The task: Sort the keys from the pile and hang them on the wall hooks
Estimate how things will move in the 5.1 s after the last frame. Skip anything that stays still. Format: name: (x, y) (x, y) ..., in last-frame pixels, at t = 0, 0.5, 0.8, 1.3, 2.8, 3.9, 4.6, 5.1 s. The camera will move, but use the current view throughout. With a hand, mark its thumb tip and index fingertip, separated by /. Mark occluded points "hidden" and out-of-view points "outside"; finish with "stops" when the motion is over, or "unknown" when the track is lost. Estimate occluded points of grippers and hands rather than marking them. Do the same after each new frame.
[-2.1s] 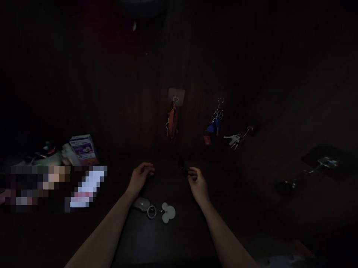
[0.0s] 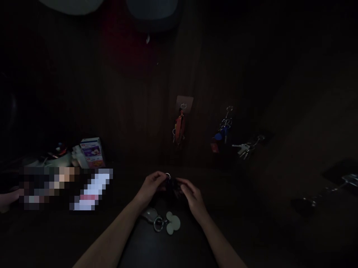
black car key: (172, 187) (179, 188) (179, 189) (177, 185) (308, 194) (305, 199) stops
keyring with white Mickey charm and gray fob: (160, 222) (160, 222) (160, 222) (160, 222) (160, 222) (160, 222) (154, 221) (159, 214)
left hand: (167, 175)/(167, 180) (172, 180)/(171, 183) (173, 183)/(173, 185) (171, 181)/(173, 180) (174, 189)/(176, 190) (167, 182)/(169, 181) (159, 176)/(160, 175) (162, 180)/(165, 178)
right hand: (182, 184)/(176, 180) (175, 191)/(177, 177) (177, 190)/(175, 182) (184, 185)/(183, 187) (325, 190)/(330, 201) (206, 184)/(209, 187) (155, 237)/(152, 216) (165, 210)/(164, 203)

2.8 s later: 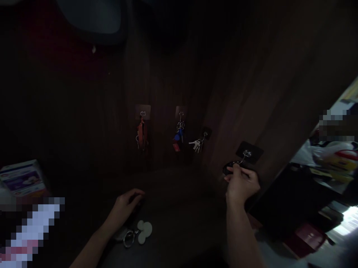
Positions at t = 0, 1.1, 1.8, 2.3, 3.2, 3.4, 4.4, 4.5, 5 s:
keyring with white Mickey charm and gray fob: (132, 235) (132, 235) (125, 237) (129, 227) (143, 207) stops
left hand: (142, 195)/(145, 195) (134, 191)/(137, 189) (125, 187)/(127, 185) (129, 190)/(132, 187) (140, 194)/(142, 197) (138, 190)/(140, 194) (143, 192)/(144, 196) (143, 192)/(144, 196) (143, 194)/(146, 193)
right hand: (235, 163)/(239, 170) (169, 182)/(172, 183) (125, 254)/(120, 233) (135, 220)/(133, 214) (148, 193)/(146, 194) (148, 193)/(145, 193) (150, 191)/(149, 196) stops

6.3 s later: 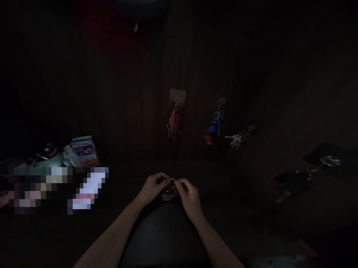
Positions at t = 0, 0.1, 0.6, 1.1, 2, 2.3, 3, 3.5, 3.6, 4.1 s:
keyring with white Mickey charm and gray fob: (170, 191) (170, 191) (171, 189) (196, 179) (284, 182) (283, 178) (285, 179) (285, 184) stops
left hand: (170, 180)/(171, 183) (170, 180)/(171, 183) (168, 176)/(170, 177) (163, 176)/(166, 176) (167, 180)/(168, 180) stops
right hand: (177, 182)/(174, 186) (176, 183)/(174, 187) (177, 182)/(174, 184) (206, 174)/(203, 175) (314, 180)/(307, 180) (316, 177)/(310, 177) (300, 179)/(297, 187) (266, 176)/(263, 182) (252, 174)/(250, 179) (200, 175)/(201, 182)

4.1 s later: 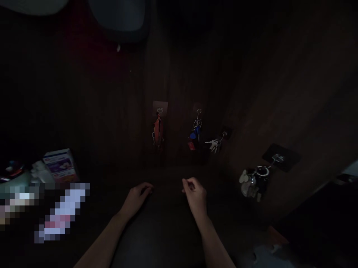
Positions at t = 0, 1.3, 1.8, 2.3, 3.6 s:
key bunch with orange-red fob: (158, 132) (158, 132) (158, 132) (158, 132) (158, 124)
left hand: (150, 188)/(154, 189) (149, 213)/(156, 209) (127, 232)/(141, 210) (113, 204)/(113, 180) (162, 126)/(157, 122)
right hand: (184, 180)/(185, 186) (170, 197)/(170, 200) (196, 209)/(190, 195) (199, 196)/(198, 177) (169, 192)/(173, 197)

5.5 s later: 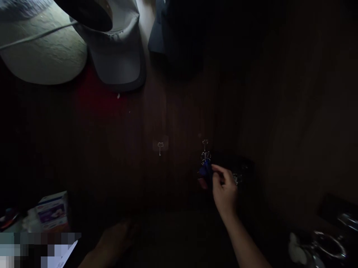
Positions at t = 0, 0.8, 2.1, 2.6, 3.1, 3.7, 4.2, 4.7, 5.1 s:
key bunch with blue fob and red tag: (205, 169) (208, 162) (155, 232) hidden hidden hidden hidden hidden (138, 254)
bunch of silver keys: (238, 179) (238, 179) (238, 179) (233, 181) (233, 180) (231, 176) (221, 168) (155, 245) (150, 242)
left hand: (137, 232)/(139, 224) (219, 160)/(216, 165) (164, 242)/(167, 237) (233, 188)/(224, 173) (245, 184)/(241, 183) (239, 185)/(241, 184) (224, 178)/(227, 175) (159, 252)/(168, 227) outside/(279, 239)
right hand: (214, 172)/(210, 166) (220, 170)/(216, 168) (248, 192)/(251, 182) (239, 187)/(239, 181) (244, 193)/(237, 186) (245, 185)/(241, 173) (243, 185)/(240, 174) (317, 263)/(298, 239) outside

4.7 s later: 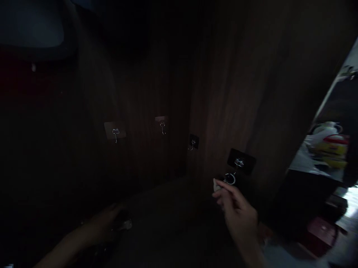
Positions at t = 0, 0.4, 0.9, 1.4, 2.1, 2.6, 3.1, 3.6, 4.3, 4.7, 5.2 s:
black car key: hidden (236, 197) (233, 194) (229, 190) (119, 234) hidden hidden hidden (124, 241) stops
keyring with white Mickey charm and gray fob: (225, 183) (225, 183) (220, 186) (215, 190) (113, 254) (105, 262) (106, 263) (106, 266) (112, 266) stops
key bunch with orange-red fob: (79, 240) (79, 240) (79, 240) (79, 240) (79, 240) (74, 243) (77, 255) (73, 260) outside stops
left hand: (123, 227)/(133, 205) (211, 203)/(207, 184) unknown
right hand: (221, 189)/(216, 180) (238, 207)/(247, 194) (243, 204)/(235, 197) (248, 186)/(236, 172) (171, 205)/(169, 191) outside/(106, 249) (122, 263)/(110, 264) (120, 266)/(109, 267) (130, 220)/(127, 240) (152, 205)/(144, 233) (145, 211)/(140, 231)

